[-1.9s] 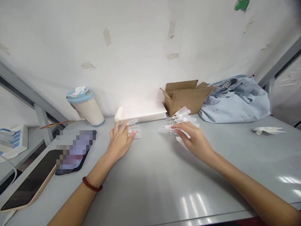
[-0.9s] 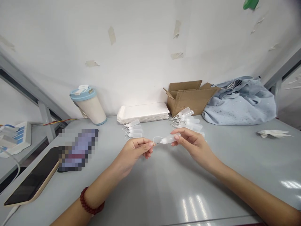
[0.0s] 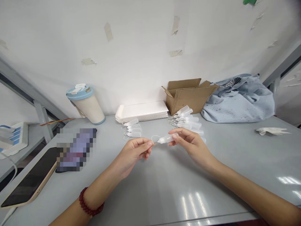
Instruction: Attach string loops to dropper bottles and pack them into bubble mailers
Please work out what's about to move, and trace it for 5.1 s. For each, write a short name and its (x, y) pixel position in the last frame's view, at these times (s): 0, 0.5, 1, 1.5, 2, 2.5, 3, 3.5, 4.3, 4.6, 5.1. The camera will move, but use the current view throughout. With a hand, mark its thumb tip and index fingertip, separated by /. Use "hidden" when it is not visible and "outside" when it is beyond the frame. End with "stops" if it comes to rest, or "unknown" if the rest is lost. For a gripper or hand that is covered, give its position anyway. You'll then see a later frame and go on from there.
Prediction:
translucent dropper bottle with loop: (166, 139) (166, 140) (166, 141) (166, 146) (166, 149) (165, 150) (165, 145) (164, 146) (133, 127) stops
left hand: (153, 142)/(152, 151) (154, 142)/(151, 152) (153, 141)/(151, 152) (152, 142)/(150, 153) (154, 144)/(153, 155) (155, 145)/(153, 156) (150, 139)/(152, 147) (154, 144)/(154, 151) (127, 127)/(127, 129) (126, 127)/(127, 130) (121, 128)/(123, 125)
right hand: (173, 135)/(169, 135) (172, 136)/(168, 136) (171, 141)/(169, 139) (169, 148)/(169, 147) (168, 150)/(168, 151) (167, 152)/(166, 151) (167, 148)/(165, 145) (170, 150)/(163, 146) (176, 139)/(172, 139) (179, 137)/(179, 138) (180, 140)/(180, 139)

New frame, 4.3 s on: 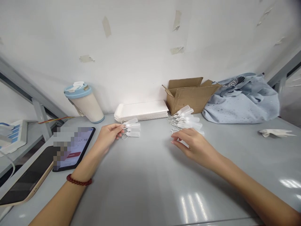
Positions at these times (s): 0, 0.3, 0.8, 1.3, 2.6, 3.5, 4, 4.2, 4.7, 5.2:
translucent dropper bottle with loop: (184, 137) (183, 136) (184, 139) (184, 140) (175, 147) (170, 152) (171, 153) (171, 153) (171, 154) (169, 155)
left hand: (126, 126)/(125, 128) (125, 126)/(125, 129) (120, 127)/(122, 124) (134, 131)/(135, 121) (151, 149)/(155, 138) (158, 153)/(158, 158) (158, 153)/(158, 157) (158, 153)/(158, 157) (158, 155)/(159, 160) (159, 156)/(158, 163)
right hand: (175, 140)/(172, 140) (179, 138)/(178, 139) (180, 140)/(180, 139) (180, 142)/(180, 139) (172, 147)/(169, 145) (166, 147)/(163, 150) (166, 147)/(164, 151) (166, 147)/(163, 151) (165, 150)/(162, 153) (164, 153)/(160, 151)

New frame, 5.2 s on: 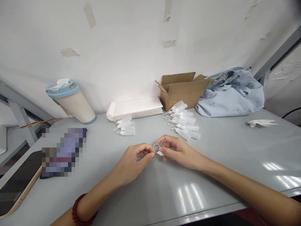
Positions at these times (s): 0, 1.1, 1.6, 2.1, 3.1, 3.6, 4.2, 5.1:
translucent dropper bottle with loop: (165, 151) (160, 144) (160, 142) (159, 144) (128, 126) (127, 128) (130, 130) hidden
translucent dropper bottle with loop: (184, 134) (184, 134) (184, 134) (184, 134) (183, 132) (183, 131) (178, 134) (163, 142)
left hand: (154, 153)/(154, 160) (149, 145)/(150, 153) (145, 139)/(150, 145) (150, 146)/(150, 155) (121, 128)/(120, 133) (120, 130)/(120, 128) (129, 134)/(130, 126) (147, 141)/(149, 142)
right hand: (159, 149)/(156, 148) (160, 145)/(157, 147) (161, 143)/(156, 143) (160, 145)/(156, 146) (175, 130)/(173, 128) (180, 133)/(182, 130) (178, 138)/(176, 133) (161, 139)/(156, 144)

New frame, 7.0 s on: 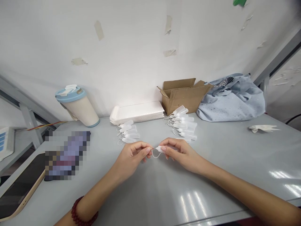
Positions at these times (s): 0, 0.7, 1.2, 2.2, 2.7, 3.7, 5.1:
translucent dropper bottle with loop: (164, 149) (164, 152) (165, 149) (164, 151) (163, 153) (163, 153) (129, 141)
left hand: (152, 147)/(154, 154) (153, 152)/(156, 159) (153, 152)/(155, 150) (154, 153)/(155, 157) (153, 153)/(154, 158) (153, 153)/(154, 160) (122, 132)/(120, 137)
right hand: (161, 147)/(159, 153) (159, 151)/(159, 157) (160, 151)/(157, 152) (160, 153)/(157, 156) (160, 153)/(157, 157) (160, 154)/(158, 157) (182, 138)/(183, 137)

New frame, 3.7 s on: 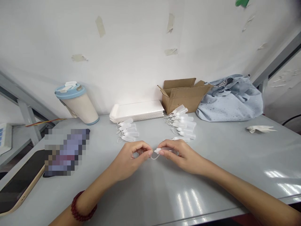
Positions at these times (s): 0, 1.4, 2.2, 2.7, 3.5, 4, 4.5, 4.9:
translucent dropper bottle with loop: (163, 151) (128, 139) hidden hidden hidden hidden hidden hidden
translucent dropper bottle with loop: (182, 139) (182, 139) (171, 140) (166, 139) (164, 144) stops
left hand: (152, 151)/(153, 158) (122, 130)/(119, 135) (134, 135)/(138, 130) (147, 146)/(150, 150) (150, 145)/(151, 152) (150, 145)/(149, 153) stops
right hand: (160, 152)/(157, 155) (181, 137)/(182, 136) (172, 144)/(168, 141) (168, 142)/(163, 140) (167, 143)/(161, 145) (167, 143)/(160, 145) (167, 142)/(161, 144) (166, 145)/(160, 147)

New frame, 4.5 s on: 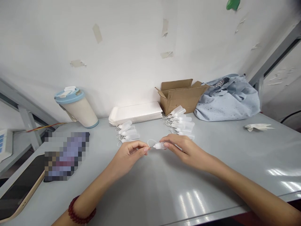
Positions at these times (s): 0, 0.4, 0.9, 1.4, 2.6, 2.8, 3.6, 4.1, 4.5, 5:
translucent dropper bottle with loop: (161, 146) (161, 148) (159, 150) (159, 150) (160, 148) (159, 148) (129, 144) (129, 147) (132, 144) hidden
translucent dropper bottle with loop: (187, 134) (187, 134) (187, 134) (187, 134) (187, 134) (187, 134) (183, 134) (185, 136) (173, 144) (164, 154)
left hand: (149, 147)/(148, 155) (149, 149)/(150, 156) (150, 150)/(148, 160) (150, 150)/(149, 158) (148, 149)/(151, 153) (149, 148)/(150, 155) (123, 138)/(121, 145) (128, 151)/(122, 159) (137, 149)/(131, 156) (148, 147)/(150, 150)
right hand: (166, 144)/(159, 146) (164, 146)/(159, 148) (163, 150)/(156, 150) (163, 151)/(156, 150) (163, 146)/(156, 148) (162, 147)/(156, 147) (180, 135)/(179, 136) (187, 138)/(188, 141) (173, 145)/(173, 146) (165, 158)/(164, 156)

